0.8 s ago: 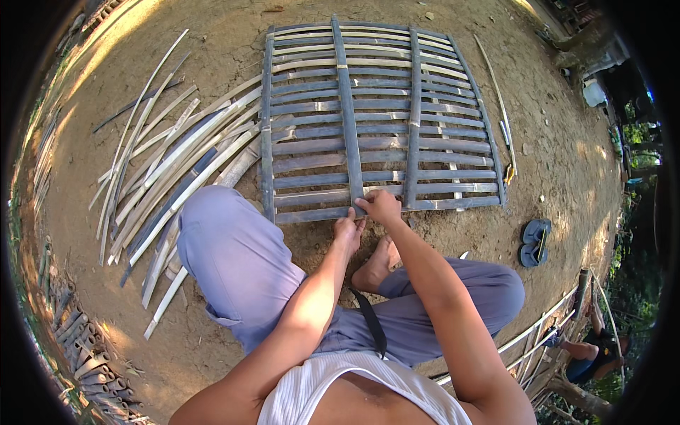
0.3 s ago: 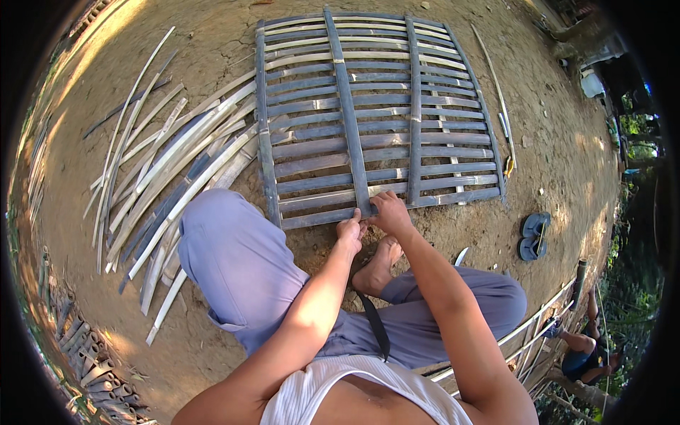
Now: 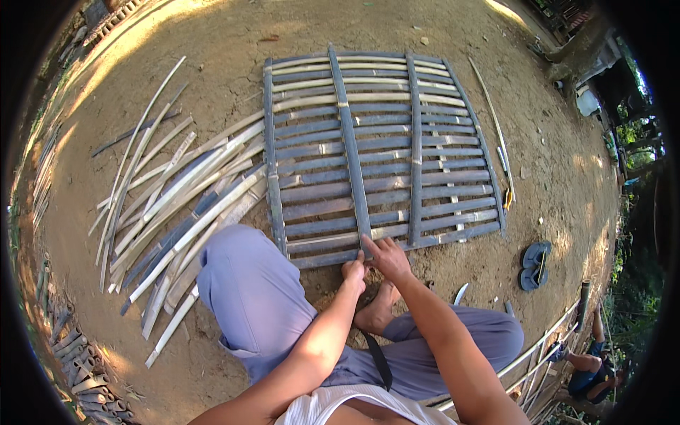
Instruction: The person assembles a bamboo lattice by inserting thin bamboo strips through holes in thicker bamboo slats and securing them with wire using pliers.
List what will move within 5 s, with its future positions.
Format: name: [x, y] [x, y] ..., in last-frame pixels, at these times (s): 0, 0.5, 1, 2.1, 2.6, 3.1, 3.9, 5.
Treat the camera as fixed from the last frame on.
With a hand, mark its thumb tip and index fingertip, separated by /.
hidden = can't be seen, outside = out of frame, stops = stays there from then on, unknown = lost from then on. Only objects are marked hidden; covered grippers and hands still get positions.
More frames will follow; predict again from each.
bamboo lattice panel: [377, 152] [377, 152] [377, 152] [377, 152] [377, 152] [377, 152] [377, 152] [392, 175]
left hand: [362, 249]/[366, 257] [364, 250]/[365, 257] [377, 250]/[376, 254] [400, 248]/[402, 261] [393, 243]/[393, 247] [383, 243]/[388, 249] [382, 250]/[385, 254] [382, 259]/[384, 267]
right hand: [371, 263]/[370, 238] [373, 261]/[368, 241] [397, 251]/[400, 230] [410, 252]/[405, 258] [431, 259]/[432, 254] [534, 419]/[543, 406] [425, 323]/[433, 316] [391, 269]/[403, 256]

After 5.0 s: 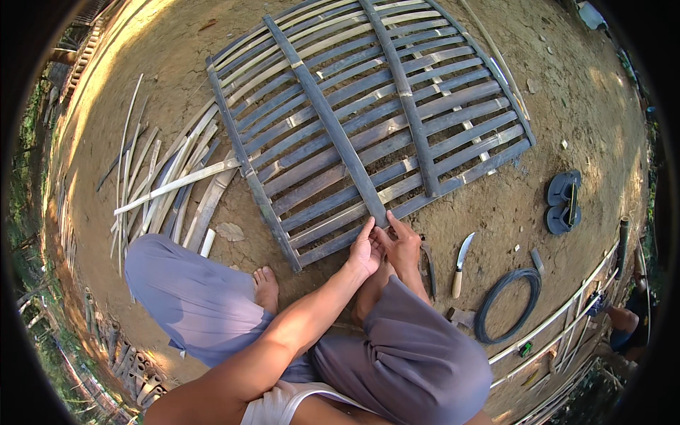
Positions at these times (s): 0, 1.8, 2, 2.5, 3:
bamboo lattice panel: [363, 119] [357, 106] [359, 105] [363, 112] [366, 113]
pale bamboo strip: [175, 185] [163, 206] [170, 211] stops
left hand: [370, 219]/[376, 227] [228, 207]/[229, 216] [276, 219]/[299, 230] [274, 218]/[298, 236] [297, 193]/[276, 177]
right hand: [378, 231]/[390, 212] [416, 219]/[427, 206] [401, 221]/[409, 207] stops

